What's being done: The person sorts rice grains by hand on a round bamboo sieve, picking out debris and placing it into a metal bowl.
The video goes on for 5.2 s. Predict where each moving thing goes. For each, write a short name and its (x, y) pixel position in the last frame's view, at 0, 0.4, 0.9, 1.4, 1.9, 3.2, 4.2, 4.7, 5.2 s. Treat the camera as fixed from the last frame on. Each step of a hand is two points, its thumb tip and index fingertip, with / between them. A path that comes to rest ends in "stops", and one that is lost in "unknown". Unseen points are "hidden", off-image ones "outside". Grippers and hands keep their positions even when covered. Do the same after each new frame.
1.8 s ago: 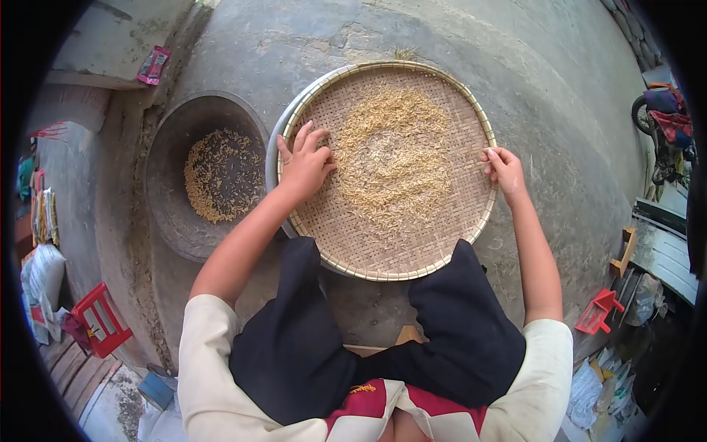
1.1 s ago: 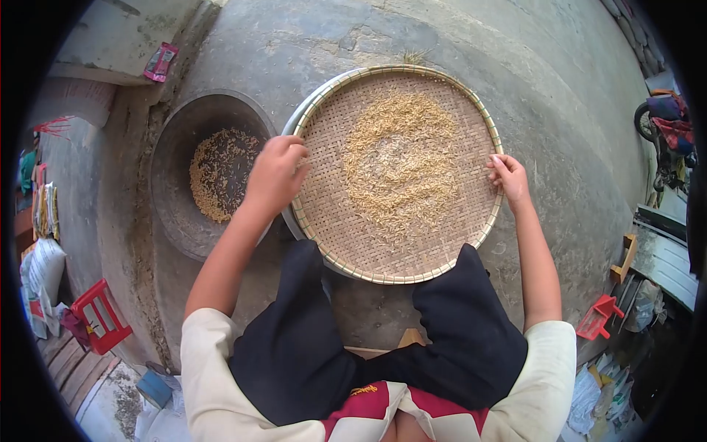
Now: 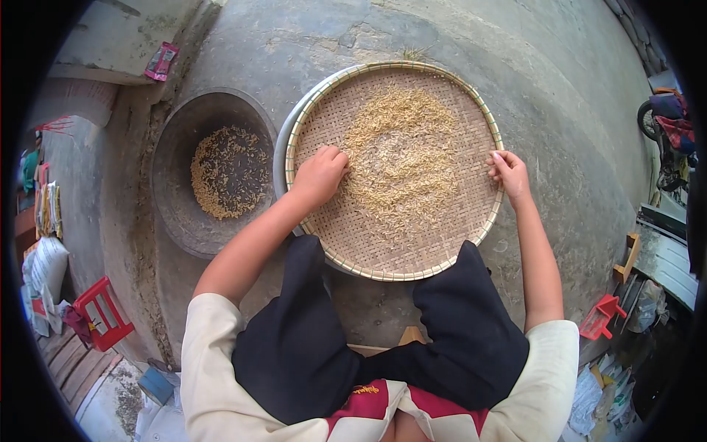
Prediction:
left hand: (346, 170)/(343, 166) (263, 159)/(261, 160) (247, 163)/(249, 165) (253, 169)/(246, 162) (343, 198)/(340, 190) (345, 203)/(361, 192) (330, 199)/(332, 187) (254, 171)/(247, 167) (336, 185)/(334, 175)

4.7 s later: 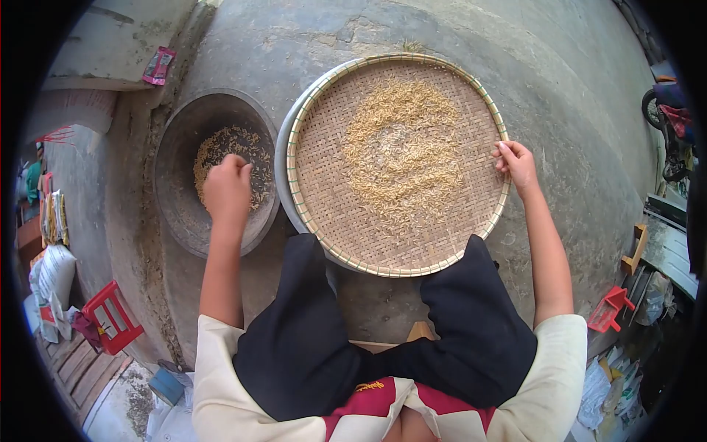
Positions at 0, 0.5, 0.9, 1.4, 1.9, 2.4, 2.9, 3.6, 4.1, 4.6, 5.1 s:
left hand: (255, 170)/(247, 167) (339, 182)/(336, 171) (340, 174)/(339, 169) (336, 161)/(332, 157) (338, 161)/(334, 158) (341, 166)/(339, 163) (320, 165)/(318, 160) (335, 163)/(334, 155) (348, 164)/(341, 153) (348, 163)/(343, 157) (339, 166)/(334, 160)

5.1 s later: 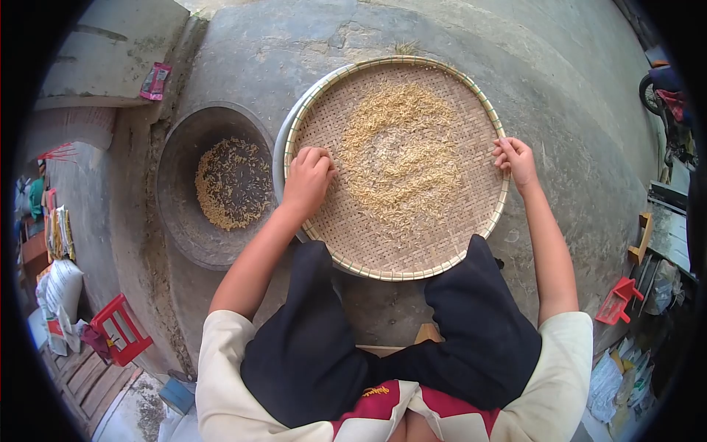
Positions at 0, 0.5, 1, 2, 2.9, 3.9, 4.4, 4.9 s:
left hand: (336, 173)/(330, 167) (340, 167)/(336, 160) (349, 167)/(347, 160) (330, 166)/(324, 164) (238, 177)/(236, 177) (344, 134)/(349, 126) (345, 135)/(344, 132) (237, 178)/(237, 177)

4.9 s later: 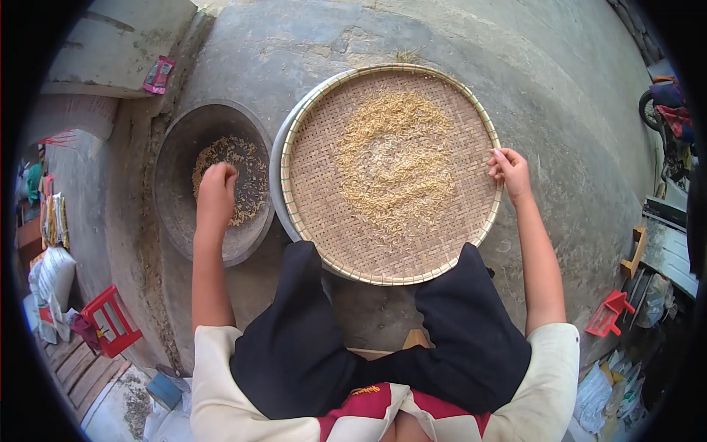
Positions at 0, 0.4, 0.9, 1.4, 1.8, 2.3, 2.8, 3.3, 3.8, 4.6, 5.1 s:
left hand: (234, 176)/(234, 175) (310, 143)/(310, 132) (337, 144)/(341, 138) (315, 136)/(315, 132) (269, 173)/(258, 175) (344, 147)/(347, 137) (342, 145)/(342, 139) (253, 156)/(251, 154) (293, 146)/(287, 143) (339, 149)/(339, 142) (243, 162)/(237, 151)

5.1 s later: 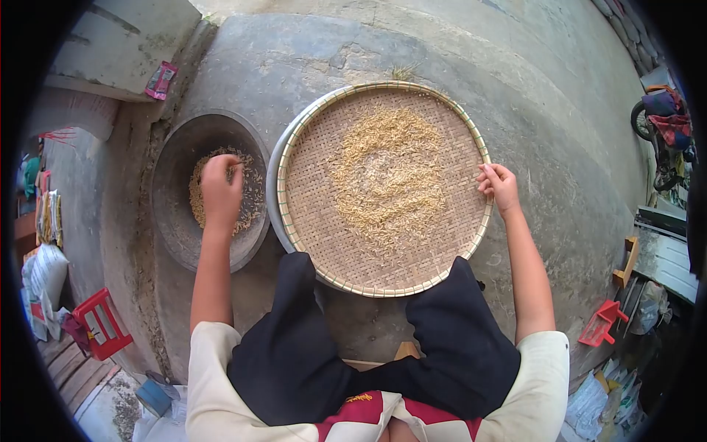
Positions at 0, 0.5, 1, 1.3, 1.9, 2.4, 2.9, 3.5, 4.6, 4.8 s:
left hand: (242, 172)/(236, 161) (263, 179)/(245, 159) (291, 166)/(269, 137) (291, 164)/(273, 140) stops
right hand: (485, 165)/(479, 168) (437, 134)/(439, 127) (423, 127)/(427, 125) (415, 121)/(418, 119) (366, 113)/(364, 102) (443, 135)/(444, 127) (435, 141)/(437, 136) (439, 135)/(436, 132) (436, 143)/(439, 135) (428, 138)/(431, 132)

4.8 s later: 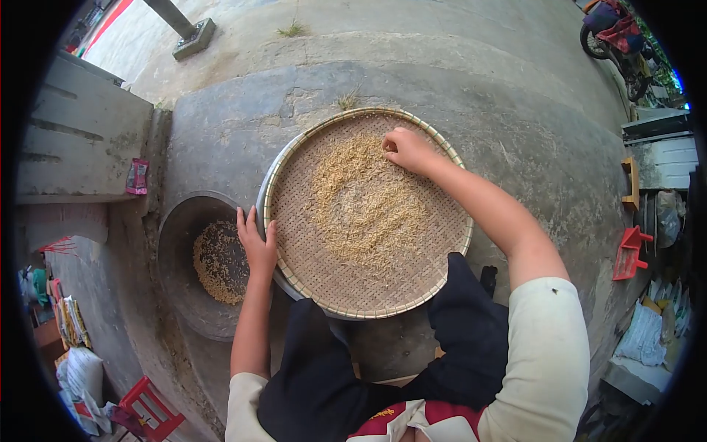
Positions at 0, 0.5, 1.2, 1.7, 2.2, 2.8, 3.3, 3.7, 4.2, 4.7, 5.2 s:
right hand: (386, 155)/(388, 148) (378, 148)/(379, 146) (399, 152)/(396, 146) (404, 152)/(402, 144) (402, 152)/(403, 148) (304, 157)/(300, 155) (407, 154)/(405, 148) (410, 161)/(414, 156) (406, 155)/(411, 152) stops

